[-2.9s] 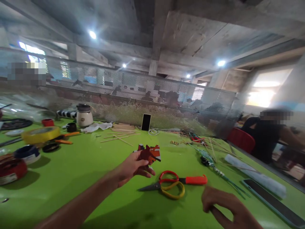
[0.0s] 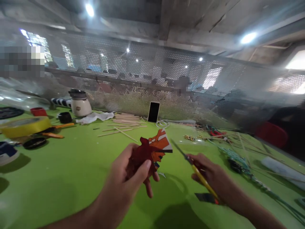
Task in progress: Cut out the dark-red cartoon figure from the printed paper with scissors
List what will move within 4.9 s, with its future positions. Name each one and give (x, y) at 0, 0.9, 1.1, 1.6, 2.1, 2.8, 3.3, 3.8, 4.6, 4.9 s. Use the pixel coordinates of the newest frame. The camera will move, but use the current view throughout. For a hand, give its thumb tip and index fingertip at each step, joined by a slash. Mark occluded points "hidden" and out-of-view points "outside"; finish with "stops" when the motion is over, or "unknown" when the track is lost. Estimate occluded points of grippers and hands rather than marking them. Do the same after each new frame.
dark-red and orange printed paper figure: (150, 153) (164, 167) (160, 170) (163, 171) (165, 165) (167, 166) (167, 168) (147, 152) (150, 156) (150, 157)
scissors with yellow and red handles: (195, 169) (194, 171) (190, 173) (194, 174) (199, 174) (197, 170) (194, 171) (182, 187) (181, 197) (181, 197)
left hand: (156, 159)/(151, 159) (165, 181)/(164, 166) (168, 188)/(166, 188) (165, 188)/(163, 193) (162, 178)/(159, 188) (163, 174)/(157, 184) (175, 192)/(173, 193) (155, 158)/(155, 175) (169, 175)/(159, 183) (167, 177)/(160, 187)
right hand: (187, 173)/(181, 161) (175, 173)/(177, 163) (171, 171)/(177, 168) (175, 176)/(179, 171) (179, 171)/(186, 169) (179, 170)/(181, 164) (173, 174)/(179, 165) (176, 197)/(169, 179) (174, 223)/(163, 176) (176, 223)/(162, 177)

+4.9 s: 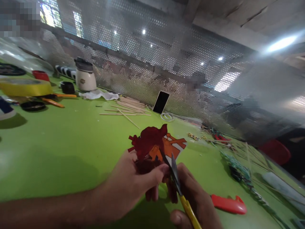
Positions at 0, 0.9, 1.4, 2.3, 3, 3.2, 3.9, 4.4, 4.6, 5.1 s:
dark-red and orange printed paper figure: (155, 145) (157, 146) (157, 145) (159, 144) (160, 144) (159, 144) (161, 146) stops
left hand: (173, 171)/(162, 179) (170, 172)/(164, 178) (171, 168)/(164, 176) (173, 170)/(162, 176) (177, 174)/(162, 176) (176, 173)/(162, 177) (169, 160)/(157, 176) (170, 159)/(157, 177) stops
right hand: (173, 219)/(163, 168) (168, 212)/(162, 185) (169, 211)/(164, 183) (169, 213)/(166, 186) (169, 215)/(165, 185) (172, 215)/(167, 186) (176, 226)/(165, 192) (174, 223)/(165, 192) (174, 222)/(166, 192) (172, 220)/(166, 191)

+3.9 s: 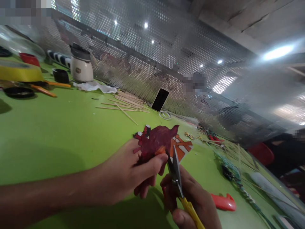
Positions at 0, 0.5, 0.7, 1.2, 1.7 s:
right hand: (173, 225)/(162, 189) (171, 221)/(162, 189) (172, 220)/(163, 190) (169, 219)/(162, 189) (167, 218)/(164, 194)

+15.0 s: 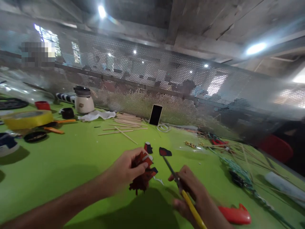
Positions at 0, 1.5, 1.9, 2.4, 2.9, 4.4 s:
dark-red and orange printed paper figure: (144, 172) (150, 190) stops
scissors with yellow and red handles: (181, 188) (181, 212) (181, 212) (184, 216) (185, 217) (183, 215)
left hand: (153, 164)/(147, 167) (164, 202)/(154, 198) (163, 199)/(155, 200) (162, 197)/(155, 201) (163, 200)/(156, 200) (163, 198)/(155, 197)
right hand: (170, 194)/(170, 184) outside/(164, 209) (162, 228)/(162, 209) (166, 228)/(170, 224) (172, 223)/(177, 225) (156, 218)/(163, 212)

